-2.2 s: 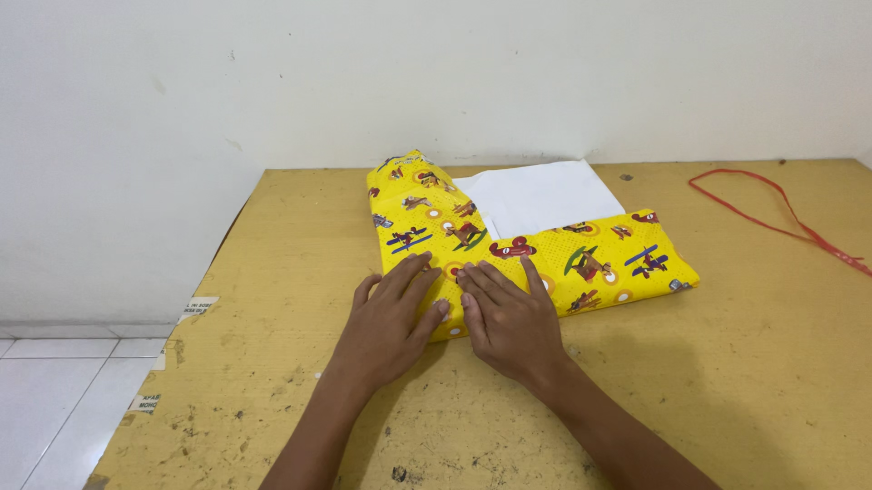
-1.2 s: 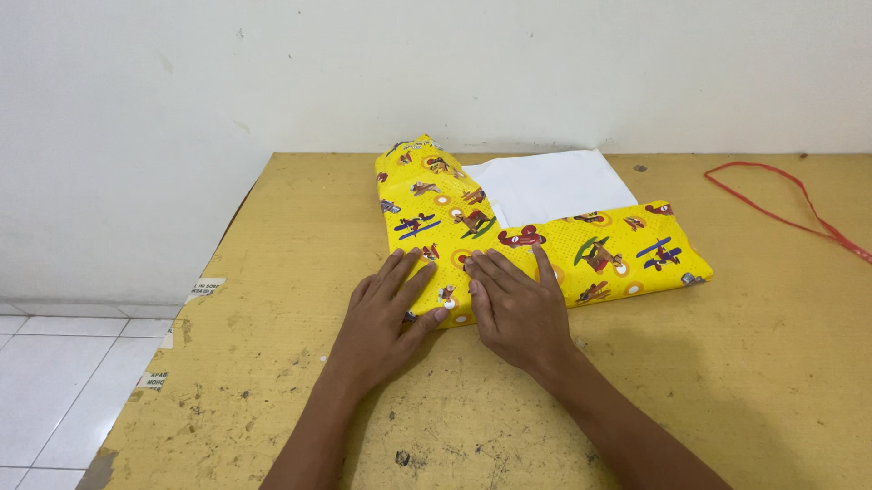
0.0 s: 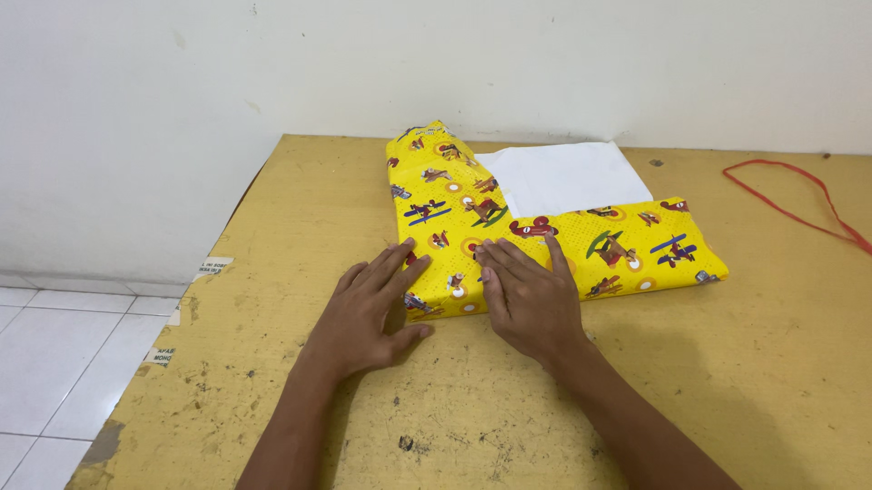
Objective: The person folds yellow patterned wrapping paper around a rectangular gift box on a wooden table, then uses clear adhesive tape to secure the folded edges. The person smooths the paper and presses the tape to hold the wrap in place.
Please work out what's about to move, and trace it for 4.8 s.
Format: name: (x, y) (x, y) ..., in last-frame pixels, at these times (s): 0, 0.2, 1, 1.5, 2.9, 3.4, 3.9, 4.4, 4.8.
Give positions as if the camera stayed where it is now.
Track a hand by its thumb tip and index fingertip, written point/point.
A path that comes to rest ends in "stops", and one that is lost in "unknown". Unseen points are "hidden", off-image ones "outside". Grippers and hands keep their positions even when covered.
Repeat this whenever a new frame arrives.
left hand: (427, 333)/(422, 259) (431, 325)/(426, 260) (472, 298)/(467, 277) (488, 289)/(475, 257) (481, 284)/(473, 258) (473, 280)/(411, 229) (476, 283)/(397, 231) (474, 283)/(413, 259) (476, 282)/(410, 254)
right hand: (488, 272)/(481, 251) (489, 273)/(480, 252) (499, 270)/(495, 247) (502, 259)/(495, 235) (503, 293)/(497, 261) (519, 295)/(497, 258) (510, 291)/(499, 258) (510, 289)/(508, 270) (512, 286)/(507, 268)

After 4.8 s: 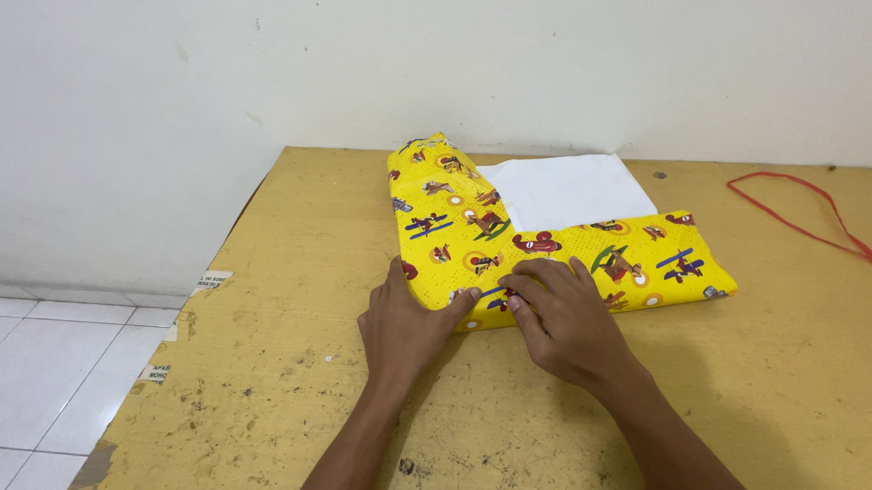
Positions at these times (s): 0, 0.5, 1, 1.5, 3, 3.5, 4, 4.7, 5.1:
gift box in yellow patterned wrapping paper: (523, 244) (523, 243) (523, 246) (520, 250) (515, 279) (509, 287) (513, 291) (522, 290) (516, 293)
left hand: (478, 299)/(410, 270) (469, 294)/(408, 265) (460, 295)/(395, 259) (444, 292)/(384, 257) (417, 303)/(372, 254) (418, 305)/(374, 256) (418, 295)/(351, 257) (465, 297)/(447, 271) (455, 287)/(444, 261)
right hand: (515, 304)/(510, 285) (510, 307)/(504, 287) (500, 314)/(497, 292) (552, 283)/(539, 263) (561, 236)/(559, 220) (479, 283)/(509, 183) (487, 280)/(524, 191) (487, 272)/(541, 189) (495, 269)/(544, 198)

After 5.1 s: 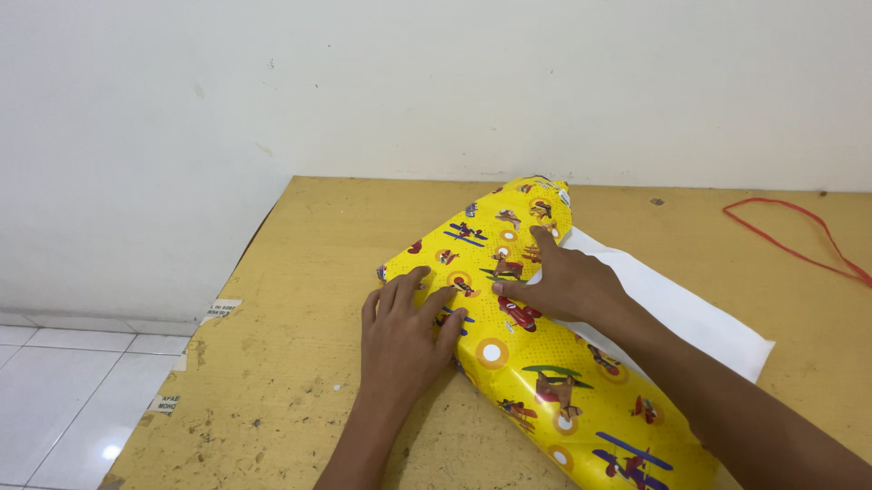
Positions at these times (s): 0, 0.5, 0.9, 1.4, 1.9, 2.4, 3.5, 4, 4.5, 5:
left hand: (459, 315)/(448, 290) (458, 306)/(442, 285) (457, 303)/(441, 280) (456, 306)/(440, 278) (449, 290)/(449, 282) (446, 288)/(448, 283) (448, 287)/(448, 280) (446, 290)/(448, 281) stops
right hand: (498, 298)/(543, 228) (505, 275)/(546, 233) (543, 289)/(562, 254) (555, 320)/(560, 302) (533, 370)/(505, 363) (503, 414)/(475, 360) (495, 432)/(465, 374) (500, 444)/(463, 385) outside/(515, 445) (586, 465)/(555, 407)

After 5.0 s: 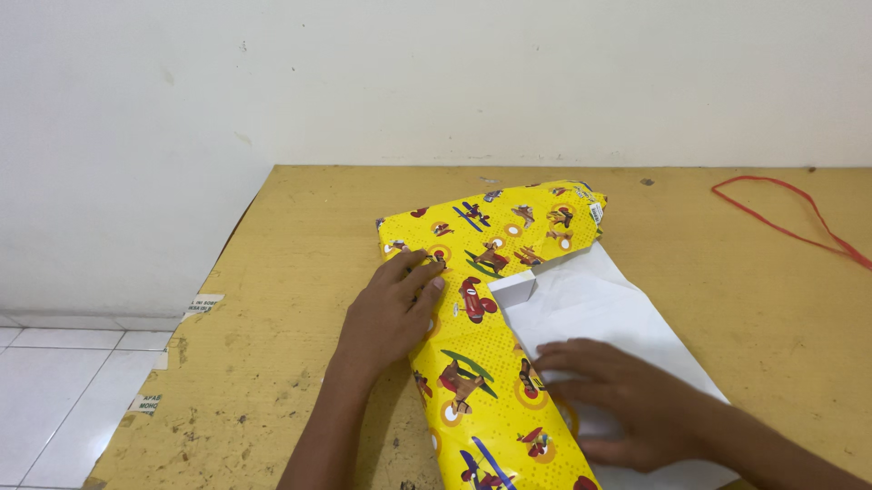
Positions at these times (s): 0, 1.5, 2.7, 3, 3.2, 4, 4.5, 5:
roll of clear adhesive tape: (565, 415) (464, 273) (461, 281) stops
left hand: (433, 282)/(437, 266) (421, 255)/(394, 212) (418, 269)/(400, 235) (438, 308)/(441, 283) (439, 309)/(440, 280) (447, 305)/(439, 287) (447, 304)/(441, 285) (443, 309)/(445, 279)
right hand: (574, 447)/(542, 391) (464, 299)/(478, 259) (464, 309)/(476, 270) (465, 320)/(476, 276) (464, 320)/(474, 274) (469, 319)/(477, 261) (471, 314)/(473, 267) (475, 316)/(472, 289)

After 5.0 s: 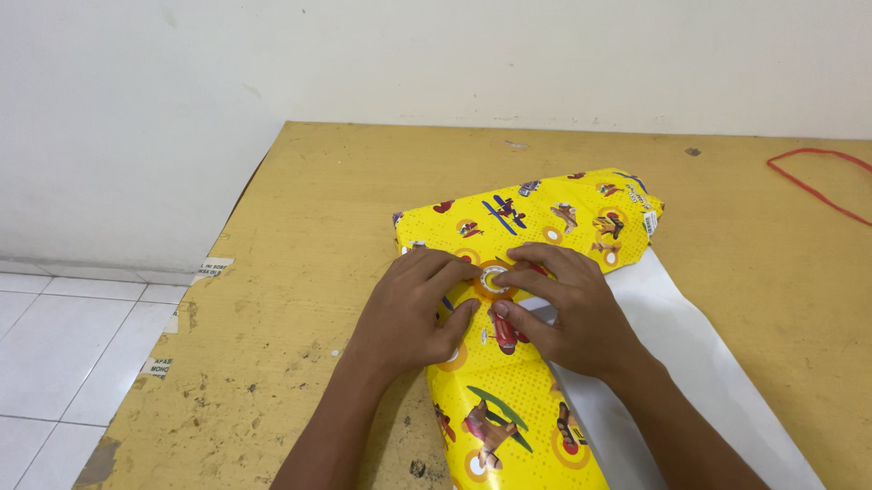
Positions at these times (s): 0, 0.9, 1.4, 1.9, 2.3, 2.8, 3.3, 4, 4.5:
roll of clear adhesive tape: (495, 279) (505, 262) (504, 264) (503, 263) (507, 268) (509, 269) (504, 271) (508, 268) (503, 274)
left hand: (470, 307)/(473, 274) (480, 280)/(464, 242) (509, 295)/(485, 243) (515, 295)/(483, 240) (510, 299)/(482, 239) (498, 279)/(489, 252) (508, 290)/(490, 252) stops
right hand: (504, 313)/(502, 283) (511, 299)/(510, 271) (526, 291)/(509, 271) (525, 292)/(511, 268) (514, 299)/(512, 278) (531, 295)/(517, 271) (525, 302)/(507, 271) (528, 305)/(512, 276) (523, 308)/(509, 282)

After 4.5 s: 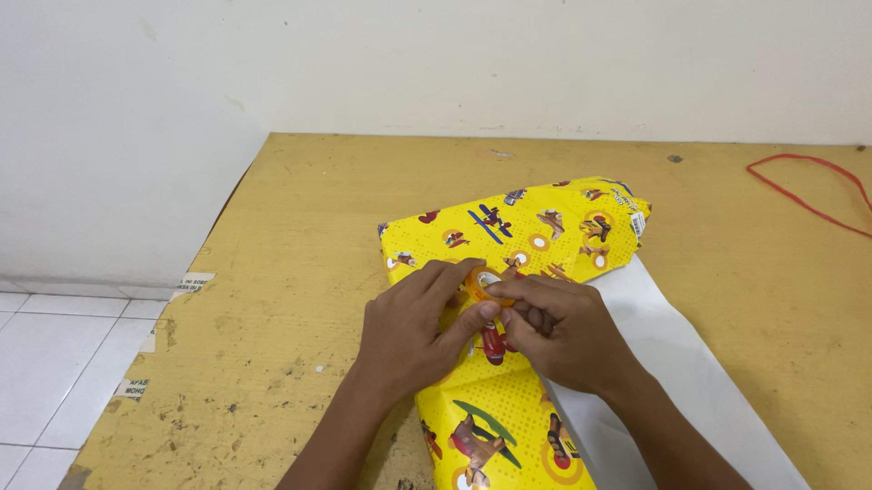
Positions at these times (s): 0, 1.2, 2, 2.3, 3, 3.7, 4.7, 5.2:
left hand: (495, 306)/(473, 264) (497, 313)/(474, 265) (487, 302)/(472, 262) (490, 307)/(469, 266) (490, 307)/(452, 264) (494, 316)/(458, 273) (491, 309)/(463, 268) (492, 314)/(469, 268)
right hand: (511, 318)/(496, 292) (515, 315)/(493, 287) (506, 312)/(495, 279) (505, 310)/(495, 277) (510, 295)/(513, 279) (508, 303)/(515, 293) (513, 300)/(505, 271) (510, 306)/(502, 287)

